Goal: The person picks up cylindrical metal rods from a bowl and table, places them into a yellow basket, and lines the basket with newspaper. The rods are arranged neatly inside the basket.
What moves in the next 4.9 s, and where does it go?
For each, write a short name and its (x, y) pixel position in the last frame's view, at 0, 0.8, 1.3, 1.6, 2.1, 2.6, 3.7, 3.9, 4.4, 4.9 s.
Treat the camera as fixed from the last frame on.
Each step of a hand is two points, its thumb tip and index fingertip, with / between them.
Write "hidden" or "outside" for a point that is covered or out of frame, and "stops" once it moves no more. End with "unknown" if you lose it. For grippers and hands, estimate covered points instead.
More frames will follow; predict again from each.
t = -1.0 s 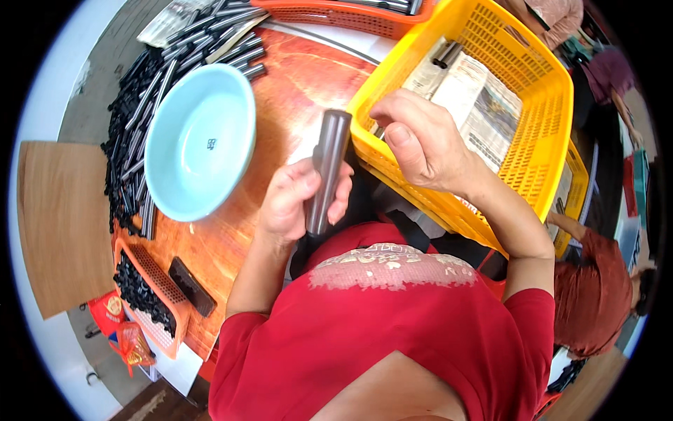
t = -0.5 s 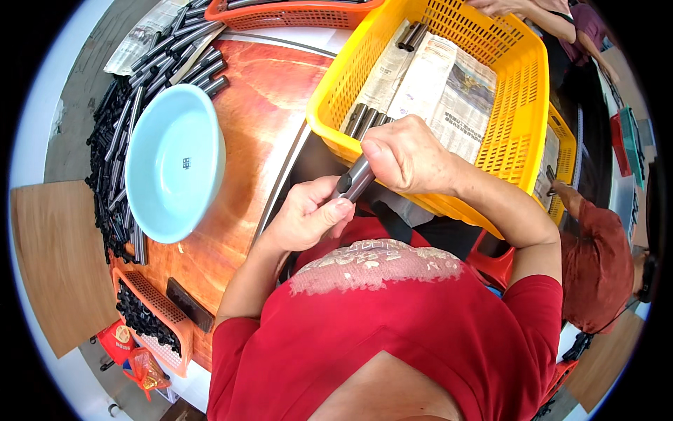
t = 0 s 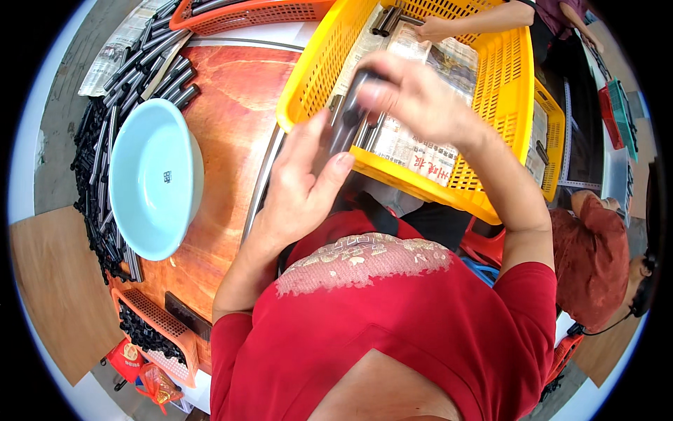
dark metal tube with black fitting: (350, 114) (383, 136) (379, 138) (379, 138) (379, 138) (379, 138) (379, 138) hidden hidden hidden
dark metal tube: hidden hidden hidden hidden hidden hidden hidden (134, 240) (139, 244) (146, 259)
left hand: (338, 157)/(325, 119) (116, 260)/(116, 262) (135, 244)/(127, 250) (136, 247)/(132, 248) (133, 247)/(132, 250) (134, 250)/(133, 253) (136, 257)/(132, 256) (133, 251)/(127, 252) (143, 256)/(125, 250) (149, 256)/(122, 248)
right hand: (362, 88)/(362, 86) (390, 124)/(395, 124) (375, 113)/(379, 110) (373, 113)/(376, 112) (366, 106)/(377, 110) (350, 102)/(361, 103) (380, 138)/(379, 135) (385, 137)/(385, 135) (392, 112)/(396, 118) (389, 114)/(393, 119)

